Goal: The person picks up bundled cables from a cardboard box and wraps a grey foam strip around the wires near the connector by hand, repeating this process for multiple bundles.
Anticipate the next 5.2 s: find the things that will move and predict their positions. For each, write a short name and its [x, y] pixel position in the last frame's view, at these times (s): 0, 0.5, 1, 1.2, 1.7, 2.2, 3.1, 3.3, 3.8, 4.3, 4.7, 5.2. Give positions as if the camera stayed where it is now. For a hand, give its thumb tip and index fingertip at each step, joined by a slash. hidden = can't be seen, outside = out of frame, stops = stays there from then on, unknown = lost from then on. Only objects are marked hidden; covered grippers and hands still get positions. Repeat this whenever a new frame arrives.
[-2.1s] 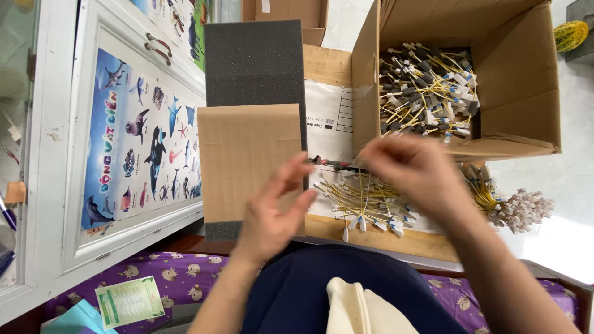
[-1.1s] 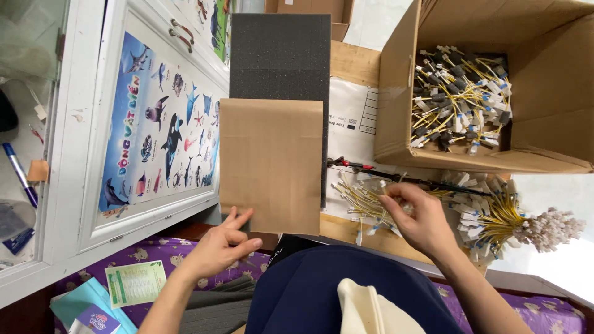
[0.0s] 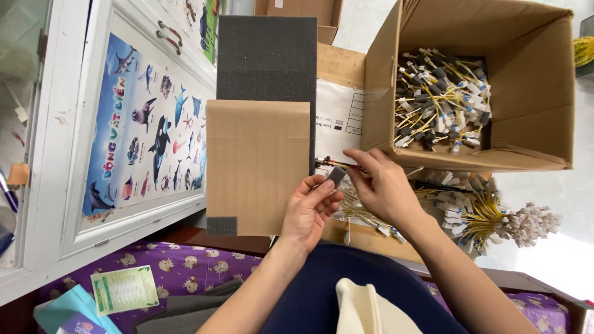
yellow cable with white connectors: [357, 168] [356, 169] [353, 172] [355, 194] [352, 196] [347, 196] hidden hidden hidden hidden hidden hidden
yellow cable with white connectors: hidden hidden hidden hidden hidden hidden [342, 179] [356, 166] [348, 169] [357, 171] stops
grey foam strip: [336, 176] [339, 171] [339, 163] [339, 197] [332, 196] [334, 192] hidden hidden hidden hidden hidden hidden
grey foam strip: hidden hidden hidden hidden hidden hidden [233, 224] [233, 224] [234, 225] [234, 227] [227, 236] [324, 184]
left hand: [327, 184]/[323, 180] [332, 171]/[326, 174] [291, 158]/[342, 171] [325, 177]/[340, 184] [308, 173]/[326, 163] [328, 198]/[325, 159] [341, 214]/[342, 209] [303, 211]/[306, 207] [241, 217]/[240, 215] [232, 233]/[230, 208] [236, 244]/[226, 253] [319, 191]/[314, 174]
right hand: [351, 173]/[347, 154] [349, 174]/[345, 159] [356, 176]/[353, 168] [357, 191]/[354, 183] [348, 208]/[342, 198] [346, 192]/[344, 192] [354, 182]/[344, 175] [362, 168]/[353, 165] [362, 173]/[351, 165] [364, 181]/[353, 162] [369, 176]/[355, 161] [356, 174]/[353, 161]

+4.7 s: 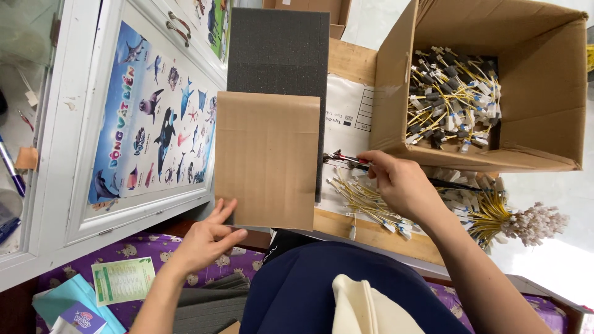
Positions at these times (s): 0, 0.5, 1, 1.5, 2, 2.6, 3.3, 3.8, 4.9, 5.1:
yellow cable with white connectors: [366, 163] [362, 163] [366, 164] [362, 164] [360, 166] [357, 183] [420, 127] hidden hidden hidden
grey foam strip: [232, 225] [332, 175] [347, 168] [348, 165] [346, 157] [345, 176] hidden hidden hidden hidden
grey foam strip: hidden [230, 215] [230, 215] [230, 215] [230, 215] [230, 215] [230, 215] [235, 214] [278, 202] [298, 197]
left hand: [240, 235]/[229, 244] [325, 183]/[321, 167] [341, 179]/[338, 173] [338, 173]/[337, 171] [300, 149]/[355, 163] [314, 158]/[336, 146] [315, 181]/[298, 134] [230, 223]/[233, 197] [269, 207]/[271, 187] [289, 201]/[292, 191]
right hand: [376, 170]/[362, 156] [363, 169]/[360, 156] [363, 170]/[361, 157] [361, 170]/[359, 159] [362, 167]/[360, 159] [362, 190]/[355, 175] [422, 135]/[418, 130] [386, 186]/[382, 173] [358, 158]/[353, 147] [370, 172]/[355, 154]

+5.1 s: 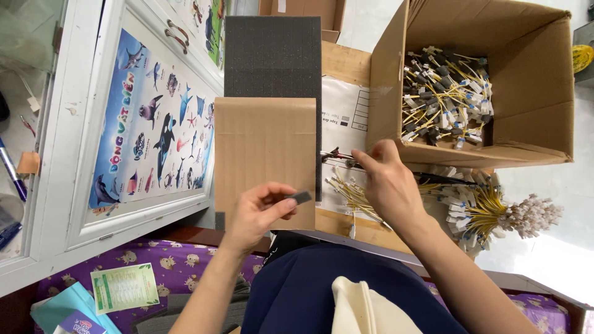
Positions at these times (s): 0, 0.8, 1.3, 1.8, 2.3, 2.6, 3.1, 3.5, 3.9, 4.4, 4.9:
yellow cable with white connectors: [356, 159] [367, 164] [364, 165] [364, 164] [359, 170] [368, 161] [370, 185] [374, 187] [371, 188] [379, 190] [419, 143]
grey foam strip: [300, 198] [349, 165] [350, 168] [349, 167] [346, 169] [360, 158] [360, 178] [365, 182] [363, 183] [374, 186] hidden
left hand: [291, 202]/[293, 192] [339, 170]/[340, 167] [338, 171]/[338, 171] [339, 168]/[338, 167] [331, 170]/[340, 186] [313, 142]/[357, 168] [348, 159]/[363, 175] [361, 187]/[367, 166] [336, 157]/[359, 172] [356, 178]/[364, 161] [322, 168]/[323, 145]
right hand: [370, 171]/[355, 154] [366, 173]/[363, 135] [366, 169]/[366, 165] [366, 167]/[366, 164] [364, 175]/[362, 169] [371, 164]/[369, 160] [374, 187]/[376, 187] [378, 193]/[375, 188] [383, 195]/[376, 181] [383, 196]/[383, 196] [428, 143]/[423, 148]

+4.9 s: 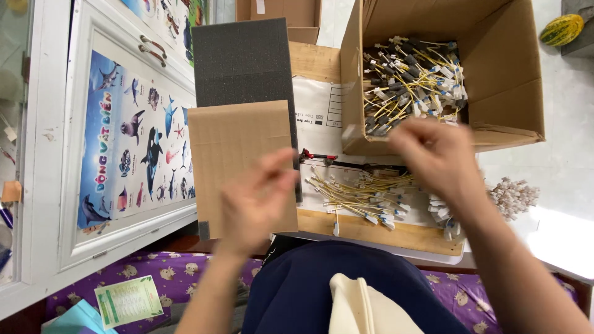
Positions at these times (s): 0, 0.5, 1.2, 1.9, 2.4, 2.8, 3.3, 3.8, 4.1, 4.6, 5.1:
brown backing sheet with grey foam: [242, 168] [242, 168] [253, 173] [256, 176] [248, 180] stops
yellow cable with white connectors: hidden hidden hidden hidden [372, 201] [342, 171] [338, 167] [342, 166] [341, 168] [339, 173] [336, 193]
grey foam strip: [204, 230] [208, 226] [212, 223] [211, 234] [203, 258] [246, 246] [313, 192] [323, 179] [325, 180] [324, 170] [320, 199]
left hand: [291, 175]/[290, 151] [214, 229]/[205, 204] [215, 228]/[211, 210] [227, 239]/[219, 239] [214, 263]/[211, 251] [241, 247]/[235, 215] [306, 190]/[308, 183] [317, 178]/[318, 175] [320, 171]/[322, 173] [280, 159]/[328, 168] [324, 190]/[325, 162]
right hand: [396, 138]/[393, 143] [376, 203]/[368, 193] [375, 200]/[372, 197] [347, 204]/[350, 196] [359, 200]/[363, 196] [339, 176]/[335, 169] [333, 171]/[329, 162] [335, 170]/[332, 161] [336, 172]/[333, 161] [344, 173]/[345, 167] [344, 201]/[340, 194]

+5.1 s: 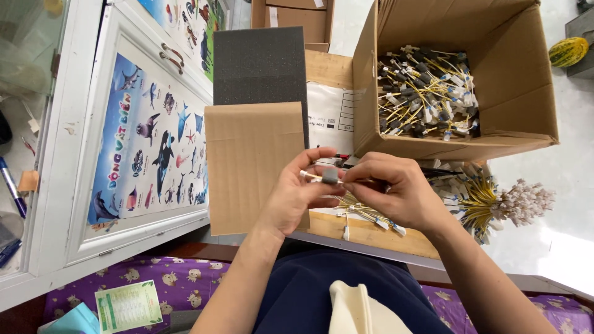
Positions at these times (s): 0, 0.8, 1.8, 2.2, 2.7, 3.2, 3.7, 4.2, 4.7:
brown backing sheet with grey foam: [255, 168] [255, 168] [250, 186] [253, 190] [256, 194] [261, 192] [254, 192] stops
grey foam strip: [329, 176] [333, 190] hidden hidden hidden hidden hidden hidden hidden
grey foam strip: hidden hidden hidden hidden hidden hidden [289, 139] [300, 158] [326, 167]
left hand: [333, 179]/[334, 153] [337, 195]/[340, 158] [277, 139]/[256, 147] unknown
right hand: [352, 188]/[349, 181] [351, 187]/[351, 196] [433, 109]/[439, 98] [454, 117]/[444, 113] [390, 191]/[394, 189] [383, 191]/[384, 184] [354, 164]/[354, 159] [350, 173]/[345, 144] [345, 168]/[345, 155]

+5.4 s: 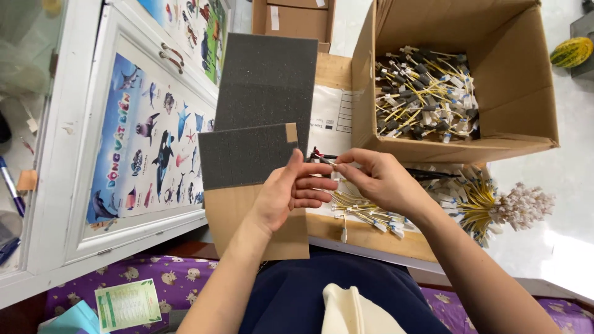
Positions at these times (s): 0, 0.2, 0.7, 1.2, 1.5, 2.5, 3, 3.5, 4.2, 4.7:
yellow cable with white connectors: [340, 166] [343, 159] [342, 178] [335, 190] [341, 192] hidden hidden hidden hidden hidden
yellow cable with white connectors: hidden hidden hidden hidden hidden [329, 148] [339, 158] [343, 157] stops
grey foam strip: [326, 162] [326, 158] [328, 184] [321, 186] [329, 193] hidden hidden hidden hidden hidden
grey foam strip: hidden hidden hidden hidden hidden hidden [292, 148] [300, 158] [330, 165] [329, 164]
left hand: [293, 151]/[326, 172] [281, 139]/[329, 169] [327, 179]/[339, 167] [303, 168]/[321, 148] [328, 207]/[336, 154] [285, 101]/[294, 98] [296, 163]/[293, 141] [298, 163]/[289, 159] [326, 171]/[324, 167] [324, 163]/[325, 170]
right hand: [341, 167]/[340, 168] [345, 163]/[342, 166] [345, 178]/[342, 186] [341, 191]/[340, 193] [348, 187]/[341, 197] [327, 149]/[326, 144] [337, 165]/[332, 153] [343, 162]/[340, 154] stops

